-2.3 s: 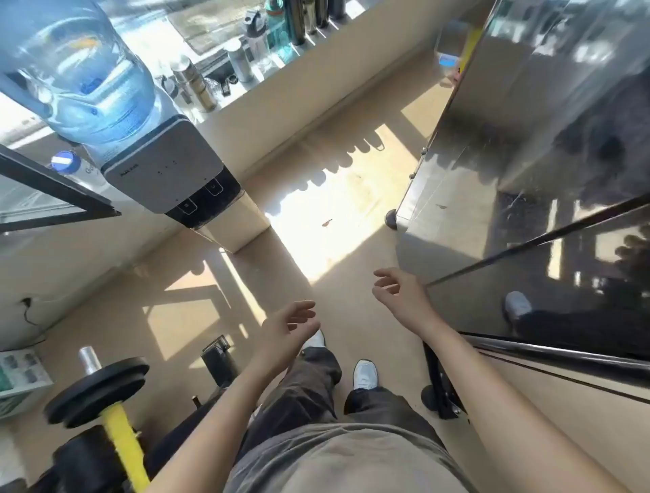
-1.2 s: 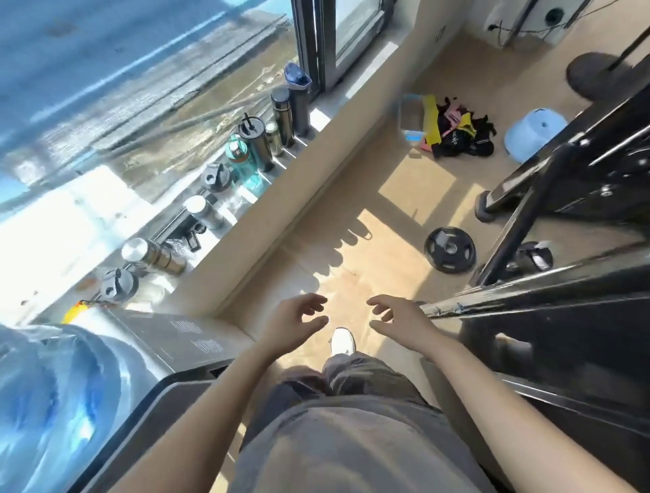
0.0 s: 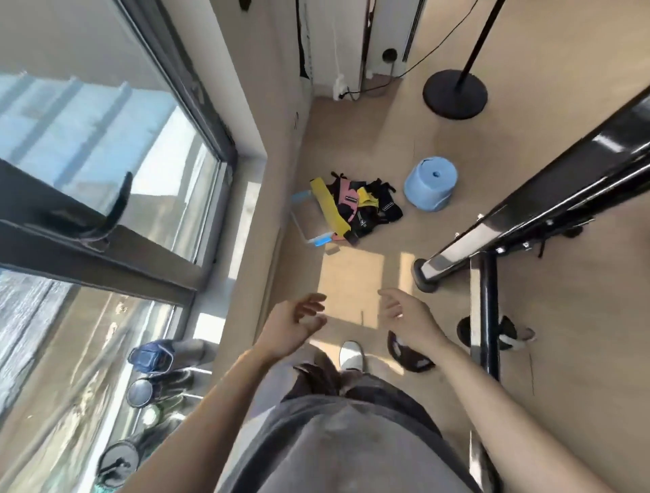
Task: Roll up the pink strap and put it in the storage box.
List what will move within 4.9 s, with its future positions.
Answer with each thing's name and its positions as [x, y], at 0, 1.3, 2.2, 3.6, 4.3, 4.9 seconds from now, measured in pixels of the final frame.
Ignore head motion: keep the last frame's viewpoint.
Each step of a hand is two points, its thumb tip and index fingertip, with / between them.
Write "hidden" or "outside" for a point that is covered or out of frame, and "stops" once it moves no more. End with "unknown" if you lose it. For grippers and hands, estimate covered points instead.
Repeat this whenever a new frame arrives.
pink wrist strap with black velcro: [347, 198] [347, 198] [347, 198] [346, 209] [347, 178] [345, 157]
black wrist strap with white label: hidden hidden hidden [341, 211] [351, 182] [363, 160]
left hand: [324, 319]/[325, 302] [372, 77]/[366, 70] [348, 58]/[338, 70] [342, 205]/[337, 212] [353, 177]/[339, 182] [351, 151]/[352, 154]
right hand: [384, 318]/[379, 296] [411, 49]/[402, 44] [357, 52]/[344, 55] [347, 200]/[345, 199] [348, 171]/[347, 170] [342, 146]/[332, 148]

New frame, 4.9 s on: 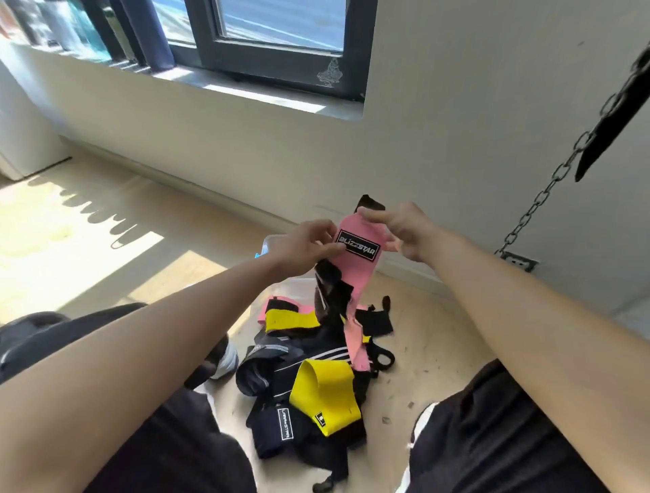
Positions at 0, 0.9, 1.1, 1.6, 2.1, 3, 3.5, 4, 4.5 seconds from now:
pink wrist strap with black velcro: [355, 264] [396, 273] [388, 283] [401, 297] [394, 316] [373, 327] [388, 334] [366, 298] [383, 287]
pink wrist strap with black velcro: [279, 306] [279, 306] [279, 306] [279, 306] [279, 306] [296, 304] [317, 274] [308, 237] [330, 250]
black wrist strap with white label: [331, 292] [373, 288] [369, 294] [359, 302] [306, 313] stops
left hand: [347, 246]/[339, 248] [380, 277]/[372, 271] [375, 282]/[367, 271] [359, 297]/[352, 297] [298, 309]/[298, 307] [284, 304]/[275, 308] [301, 263]/[295, 261] [297, 217]/[293, 218] [323, 243]/[335, 228]
right hand: [353, 215]/[366, 216] [399, 209]/[400, 213] [397, 219]/[395, 223] [438, 240]/[432, 244] [375, 281]/[377, 276] [350, 295]/[350, 297] [368, 318]/[376, 318] [338, 247]/[331, 250] [368, 241]/[359, 244]

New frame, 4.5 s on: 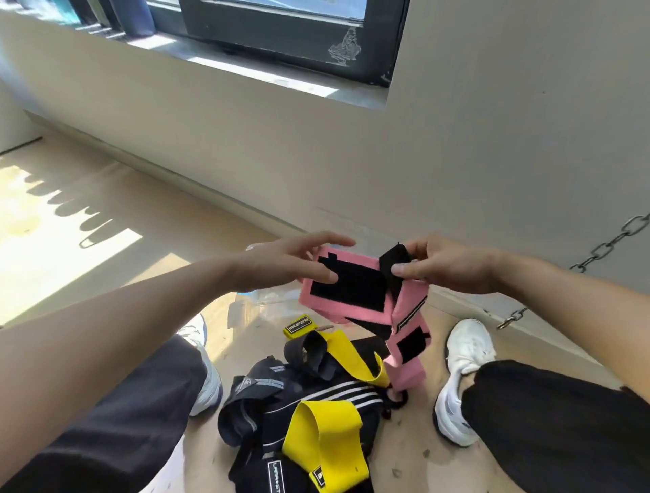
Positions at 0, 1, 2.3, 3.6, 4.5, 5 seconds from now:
pink wrist strap with black velcro: [408, 327] [388, 335] [369, 342] [356, 341] [360, 346] [388, 371]
pink wrist strap with black velcro: [345, 285] [343, 268] [327, 298] [325, 269] [325, 266] [359, 304]
left hand: [338, 277]/[352, 252] [337, 280]/[329, 256] [348, 277]/[352, 261] [345, 264]/[344, 264] [342, 269]/[342, 262] [334, 300]/[349, 262]
right hand: [396, 271]/[381, 272] [380, 256]/[372, 263] [366, 260]/[361, 255] [354, 260]/[364, 253] [354, 265]/[351, 252] [367, 285]/[355, 265]

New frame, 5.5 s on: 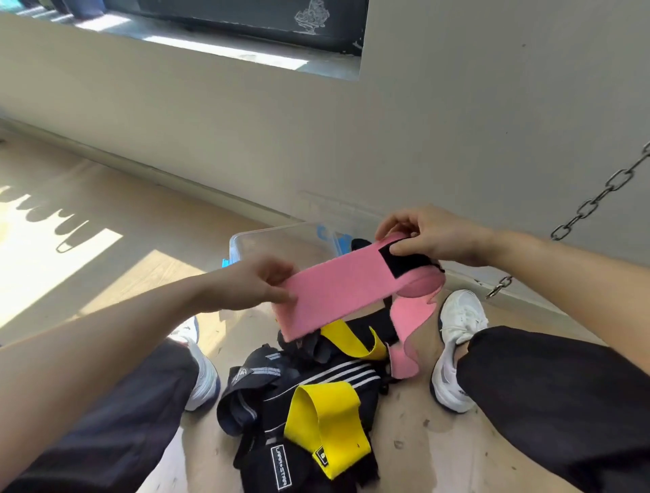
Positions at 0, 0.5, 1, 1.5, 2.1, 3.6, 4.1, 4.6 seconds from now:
pink wrist strap with black velcro: [408, 325] [362, 345] [374, 335] [373, 325] [383, 331] [399, 328] [395, 323] [394, 319]
pink wrist strap with black velcro: [350, 283] [318, 267] [352, 223] [338, 227] [337, 254] [346, 258] [346, 246] [351, 235]
left hand: [304, 299]/[293, 295] [319, 233]/[322, 232] [326, 206]/[330, 202] [328, 173]/[323, 178] [322, 195]/[333, 184] [346, 200]/[347, 220] [338, 218]/[336, 199] [338, 193]/[347, 202]
right hand: [393, 252]/[378, 243] [335, 266]/[343, 240] [371, 162]/[367, 189] [356, 189]/[349, 178] [354, 180]/[339, 189] [359, 219]/[350, 207] [356, 198]/[344, 209] [365, 216]/[352, 182]

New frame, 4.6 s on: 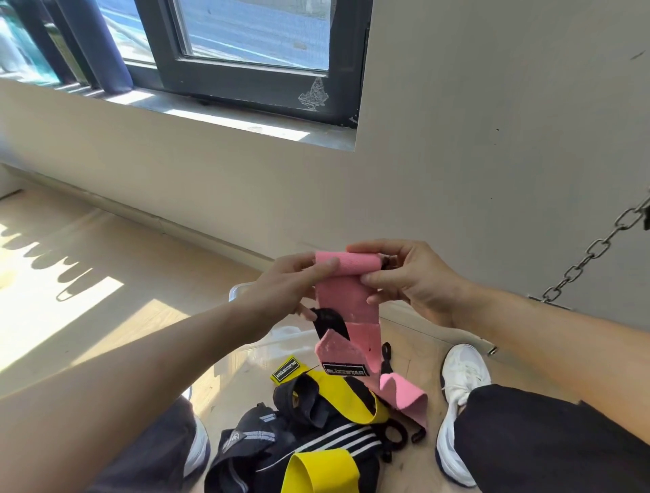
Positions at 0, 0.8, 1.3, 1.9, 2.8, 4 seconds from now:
pink wrist strap with black velcro: [391, 388] [386, 367] [397, 382] [397, 393] [405, 402] [379, 383]
pink wrist strap with black velcro: [347, 300] [357, 275] [371, 289] [352, 300] [358, 296] [347, 295]
left hand: [334, 260]/[343, 266] [330, 280]/[326, 274] [357, 317]/[351, 288] [339, 261]/[341, 256] [340, 249]/[350, 246] [339, 269]/[342, 252]
right hand: [361, 282]/[348, 249] [366, 257]/[359, 237] [377, 256]/[372, 239] [363, 275]/[352, 238] [365, 260]/[361, 230] [365, 247]/[348, 257]

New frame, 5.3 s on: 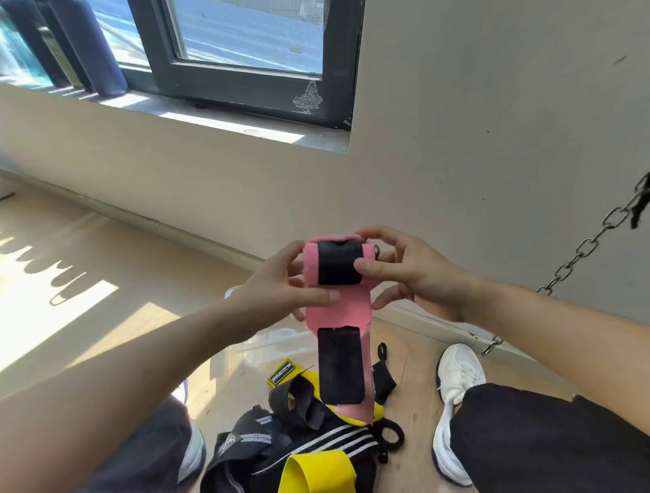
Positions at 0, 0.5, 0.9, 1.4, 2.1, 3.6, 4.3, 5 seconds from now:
pink wrist strap with black velcro: [353, 410] [317, 355] [323, 377] [335, 359] [337, 332] [344, 328] [340, 312] [336, 283]
left hand: [337, 298]/[333, 249] [331, 258]/[333, 252] [331, 271]/[329, 249] [331, 279]/[339, 259] [333, 277]/[325, 240] [338, 261]/[347, 266] [337, 292]/[326, 235] [329, 269]/[332, 256]
right hand: [358, 267]/[349, 242] [352, 279]/[347, 236] [357, 245]/[341, 260] [356, 265]/[350, 243] [349, 259]/[334, 246] [357, 288]/[348, 234] [351, 252]/[334, 262] [351, 300]/[342, 239]

